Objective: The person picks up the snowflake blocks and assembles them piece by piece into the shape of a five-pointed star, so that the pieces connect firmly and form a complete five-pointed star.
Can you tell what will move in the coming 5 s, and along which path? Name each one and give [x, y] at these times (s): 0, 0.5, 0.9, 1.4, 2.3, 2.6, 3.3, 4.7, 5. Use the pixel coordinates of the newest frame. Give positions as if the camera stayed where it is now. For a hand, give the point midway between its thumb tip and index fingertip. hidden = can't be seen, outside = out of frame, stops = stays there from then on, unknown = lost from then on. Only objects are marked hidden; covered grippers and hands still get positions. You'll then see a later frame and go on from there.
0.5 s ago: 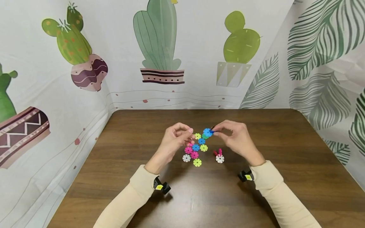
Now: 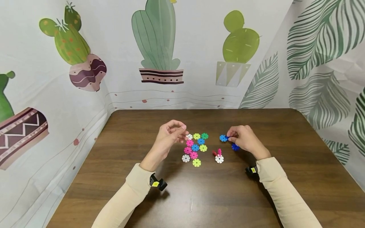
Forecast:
lime snowflake block: [197, 163] [197, 163] [196, 163] [204, 156] [202, 152] [198, 150] [196, 148] [211, 134] [224, 142]
white snowflake block: [185, 158] [185, 158] [185, 158] [185, 158] [186, 151] [188, 149] [190, 149] [205, 136] [219, 144]
left hand: [187, 128] [187, 130] [186, 130] [188, 146] [189, 153] [191, 151] [191, 148] [180, 136] [172, 128]
right hand: [229, 138] [210, 145] [196, 163] [204, 157] [202, 152] [199, 150] [199, 148] [212, 137] [225, 144]

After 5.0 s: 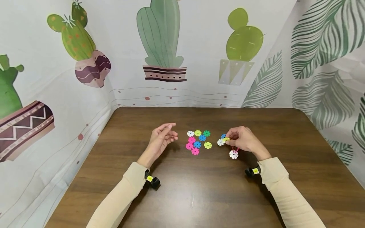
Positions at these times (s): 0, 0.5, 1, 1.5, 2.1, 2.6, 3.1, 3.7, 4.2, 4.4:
lime snowflake block: [208, 145] [208, 145] [208, 145] [209, 145] [211, 139] [198, 144] [199, 139] [198, 142] stops
pink snowflake block: [189, 146] [189, 146] [189, 146] [190, 148] [189, 148] [191, 143] [192, 138] [191, 141] [188, 144] [189, 143]
left hand: [175, 125] [179, 126] [190, 138] [192, 144] [193, 146] [193, 140] [195, 137] [192, 140] stops
right hand: [227, 142] [225, 138] [208, 144] [209, 145] [211, 139] [199, 145] [200, 141] [197, 145] stops

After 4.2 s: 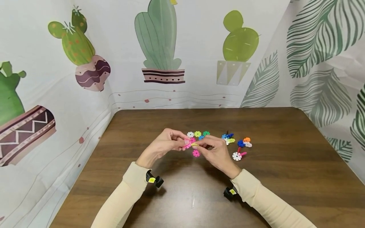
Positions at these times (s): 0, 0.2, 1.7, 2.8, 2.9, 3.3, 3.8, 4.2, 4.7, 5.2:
lime snowflake block: [194, 144] [195, 143] [201, 143] [193, 135] [192, 135] [195, 136] [196, 136] [196, 135] [220, 124] [240, 132]
pink snowflake block: [188, 144] [188, 144] [196, 145] [191, 140] [191, 140] [192, 141] [193, 142] [195, 141] [216, 129] [237, 136]
pink snowflake block: [196, 153] [196, 153] [196, 153] [199, 154] [199, 153] [198, 138] [199, 138] [200, 138] [222, 128] [242, 135]
left hand: [188, 143] [189, 143] [197, 143] [191, 136] [191, 136] [193, 137] [193, 138] [195, 138] [192, 132] [187, 130]
right hand: [195, 147] [195, 146] [201, 145] [200, 154] [200, 152] [201, 139] [202, 141] [203, 141] [224, 129] [244, 136]

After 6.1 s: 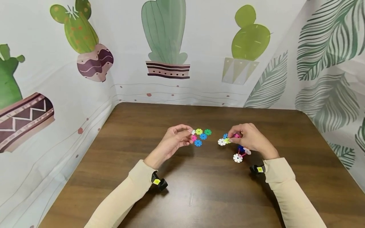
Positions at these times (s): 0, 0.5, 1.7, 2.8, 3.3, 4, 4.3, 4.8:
lime snowflake block: [227, 141] [202, 141] [193, 131] [198, 136] [199, 138] [188, 127] [191, 129] [193, 132]
white snowflake block: [222, 142] [198, 144] [190, 135] [194, 140] [195, 143] [185, 131] [187, 133] [189, 136]
light blue snowflake block: [198, 143] hidden [200, 148] [201, 141] [200, 143] [191, 132] [193, 134] [195, 136]
green snowflake block: [208, 132] [208, 132] [208, 132] [208, 132] [208, 132] [207, 134] [209, 141] [208, 144]
left hand: [194, 132] [199, 142] [190, 134] [195, 140] [197, 141] [186, 130] [188, 132] [190, 135]
right hand: [230, 140] [206, 142] [199, 147] [200, 142] [200, 143] [209, 136] [210, 138] [210, 142]

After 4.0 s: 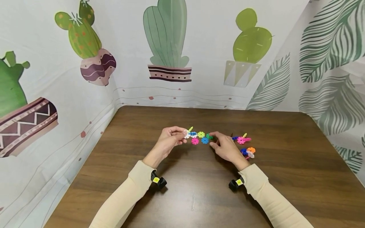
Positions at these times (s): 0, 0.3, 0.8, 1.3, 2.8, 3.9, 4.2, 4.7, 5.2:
blue, navy and brown snowflake block cluster: [234, 138] [234, 138] [234, 138] [234, 138] [234, 138] [232, 141] [230, 142] [230, 139] [224, 133]
lime snowflake block: [190, 130] [193, 132] [195, 135] [197, 135] [196, 138] stops
green snowflake block: [209, 137] [211, 144] [210, 147] [207, 134] [202, 136] stops
left hand: [188, 133] [190, 135] [192, 137] [194, 137] [201, 139] stops
right hand: [211, 139] [212, 141] [212, 145] [210, 134] [204, 138] [232, 137] [227, 144] [226, 140] [220, 134]

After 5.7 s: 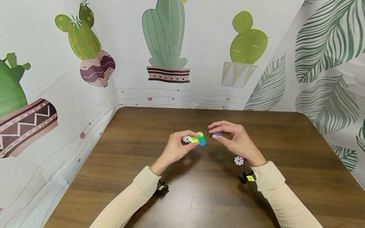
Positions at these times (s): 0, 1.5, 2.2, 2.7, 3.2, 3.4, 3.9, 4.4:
blue, navy and brown snowflake block cluster: [217, 134] [210, 135] [209, 131] [208, 131] [204, 141] [202, 143] [187, 129] [183, 127]
lime snowflake block: [194, 140] [194, 140] [194, 139] [200, 141] [210, 154] [206, 154] [193, 141] [190, 139]
white snowflake block: [187, 139] [186, 140] [186, 139] [194, 144] [209, 157] [204, 157] [192, 145] [188, 144]
light blue snowflake block: hidden hidden hidden hidden [215, 153] [210, 153] [197, 141] [194, 140]
green snowflake block: [201, 139] [200, 139] [199, 136] [204, 139] [210, 150] [205, 146] [194, 135] [190, 134]
light blue snowflake block: [202, 143] [202, 143] [202, 143] [202, 143] [202, 143] [202, 143] [202, 143] [208, 151]
left hand: [200, 141] [199, 142] [200, 141] [204, 140] [205, 143] [206, 145] [191, 130] [187, 127]
right hand: [212, 136] [209, 138] [208, 136] [212, 135] [210, 141] [209, 143] [211, 137] [208, 146]

